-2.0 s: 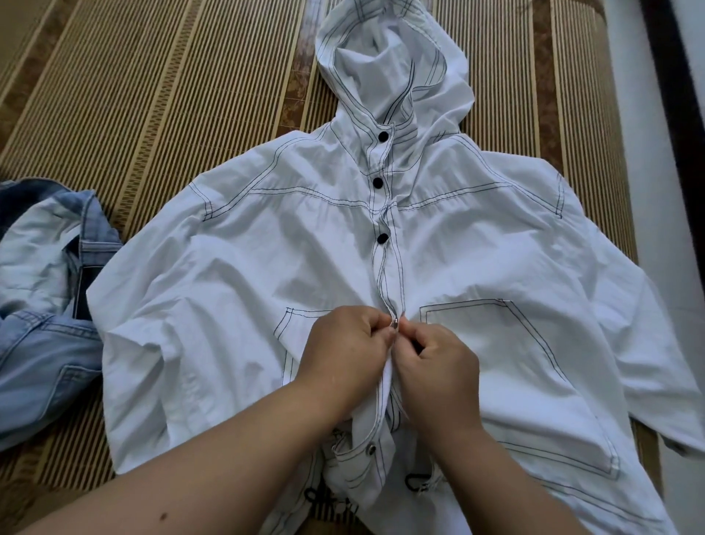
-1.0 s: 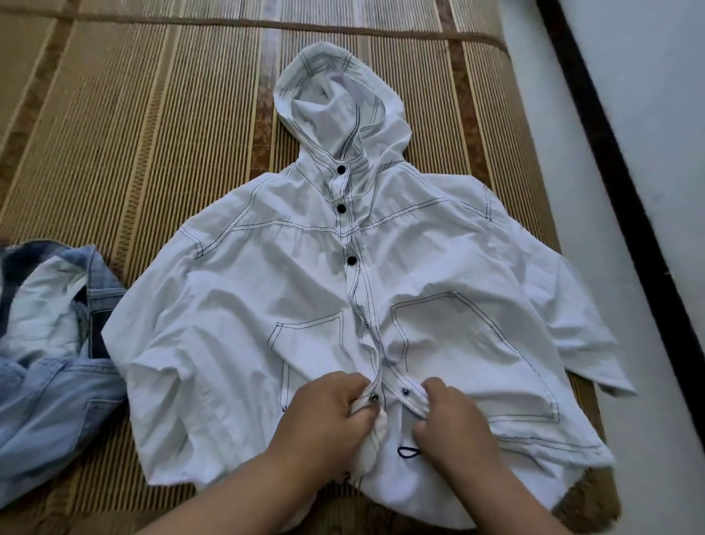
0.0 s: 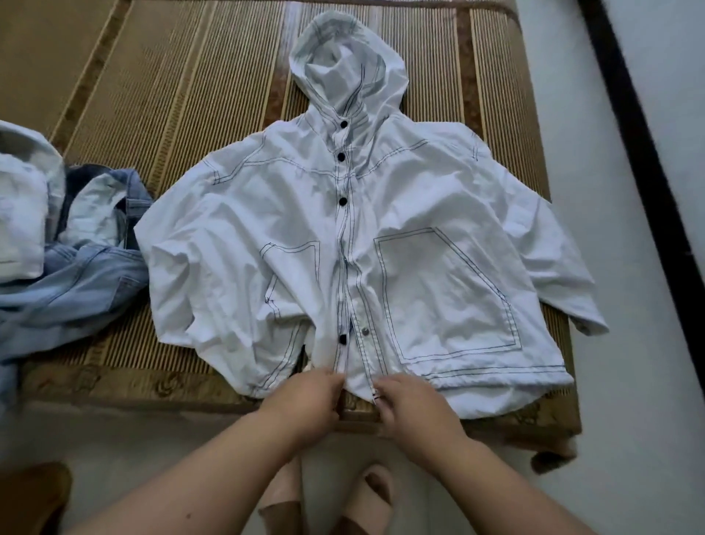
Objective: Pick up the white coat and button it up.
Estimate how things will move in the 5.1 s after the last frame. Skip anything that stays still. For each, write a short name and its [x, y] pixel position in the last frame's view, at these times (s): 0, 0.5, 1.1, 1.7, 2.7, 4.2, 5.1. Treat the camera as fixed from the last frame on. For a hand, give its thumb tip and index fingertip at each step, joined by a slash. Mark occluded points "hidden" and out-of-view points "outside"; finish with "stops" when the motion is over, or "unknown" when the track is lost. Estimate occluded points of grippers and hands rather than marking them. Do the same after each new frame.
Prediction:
left hand: [332, 403]/[336, 400] [343, 326]/[341, 323] [363, 325]/[364, 336] [356, 321]/[361, 334] [362, 333]/[362, 311] [386, 336]/[385, 342] [390, 312]/[410, 304]
right hand: [374, 389]/[368, 371] [371, 329]/[377, 334] [378, 310]/[372, 322] [370, 313]/[366, 332] [387, 316]/[379, 308] [413, 332]/[397, 321] [398, 315]/[408, 301]

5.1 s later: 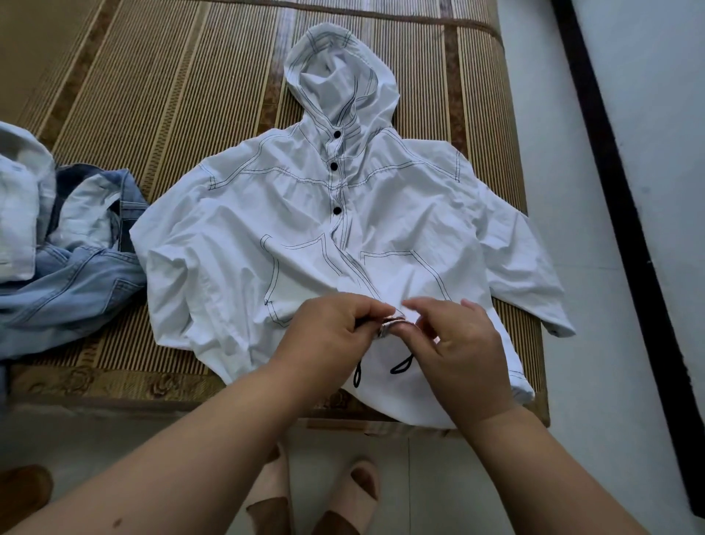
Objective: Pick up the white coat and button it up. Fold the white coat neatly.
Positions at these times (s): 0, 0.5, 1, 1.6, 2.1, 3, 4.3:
white hooded coat: [339, 236] [337, 233] [336, 231] [337, 229] [335, 226] outside hidden
left hand: [384, 317]/[403, 310] [371, 313]/[394, 298] [375, 319]/[379, 325] [335, 312]/[344, 306] [210, 311]/[225, 304] unknown
right hand: [392, 320]/[401, 307] [388, 328]/[395, 325] [383, 337]/[390, 333] [390, 308]/[403, 295] [521, 314]/[501, 287] unknown

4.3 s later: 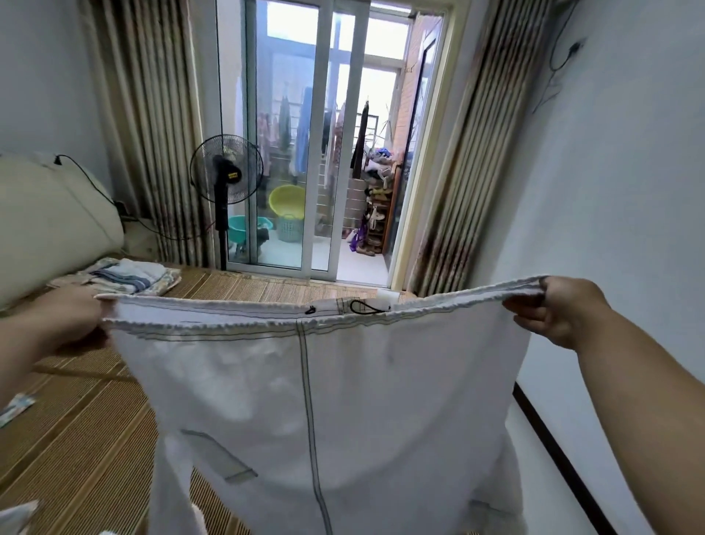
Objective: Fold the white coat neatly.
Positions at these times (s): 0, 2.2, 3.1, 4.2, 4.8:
white hooded coat: [325, 430] outside outside outside outside
left hand: [109, 308]/[108, 315] outside outside outside outside
right hand: [537, 290]/[514, 286] outside outside outside outside

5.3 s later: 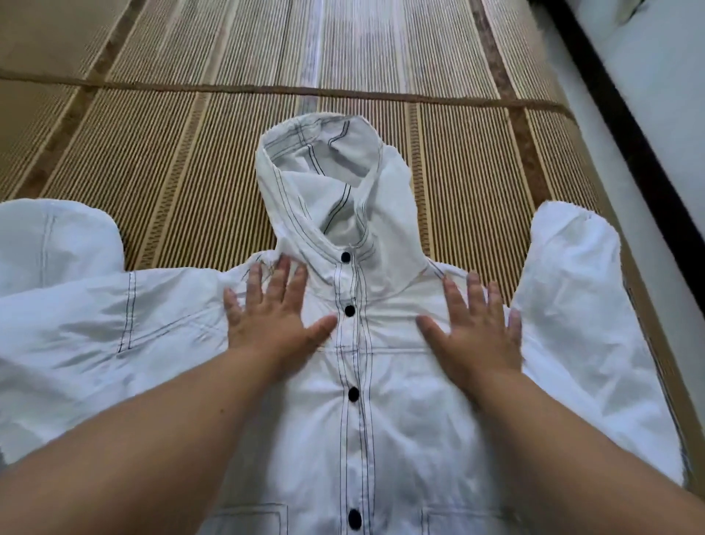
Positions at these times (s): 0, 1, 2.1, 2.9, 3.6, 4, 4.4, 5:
white hooded coat: [354, 441] [351, 320] [349, 310] [341, 422] [334, 451] [347, 461] [345, 438] [419, 440]
left hand: [332, 313]/[298, 261] [260, 95]/[267, 76] [275, 76]/[284, 91] [249, 454]/[272, 446] [309, 436]/[281, 306] [362, 499]/[312, 346] [540, 436]/[494, 325] [507, 430]/[449, 320]
right hand: [425, 316]/[451, 277] [441, 98]/[430, 83] [419, 76]/[424, 87] [487, 343]/[481, 378] [366, 429]/[385, 310] [400, 431]/[420, 345] [585, 305]/[616, 329] outside/[657, 332]

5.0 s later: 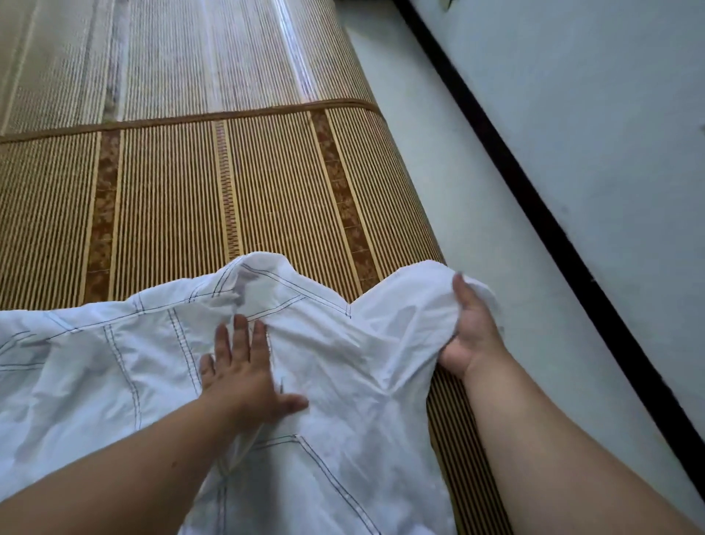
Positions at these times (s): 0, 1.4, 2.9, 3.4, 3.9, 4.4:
white hooded coat: [209, 430] [334, 384] [387, 370] [281, 379] [249, 396] outside
left hand: [313, 396]/[251, 316] [406, 289]/[406, 293] [445, 257]/[435, 265] [409, 341]/[360, 296] [391, 330]/[376, 307] [211, 385]/[276, 369]
right hand: [450, 269]/[413, 284] [586, 322]/[580, 314] outside [696, 288]/[691, 280] outside/[704, 189] [209, 364]/[214, 361]

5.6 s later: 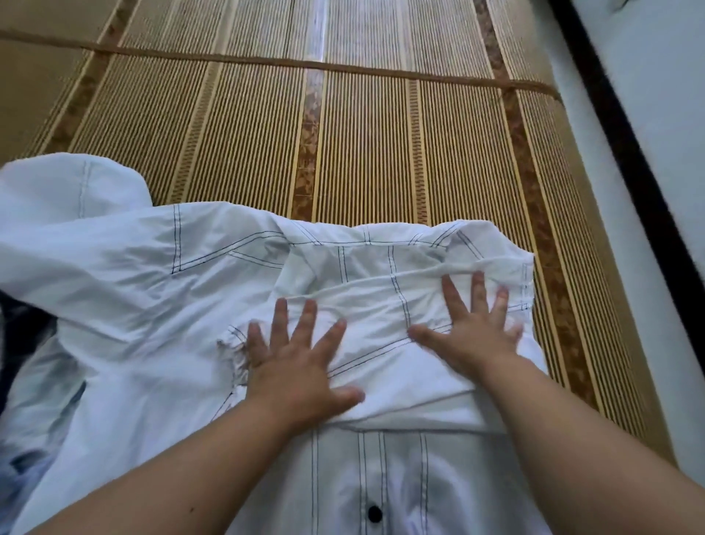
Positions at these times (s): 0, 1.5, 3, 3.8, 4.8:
white hooded coat: [347, 386] [183, 337] outside outside outside
left hand: [363, 385]/[341, 306] outside outside unknown
right hand: [409, 326]/[445, 274] [44, 246]/[65, 247] outside unknown

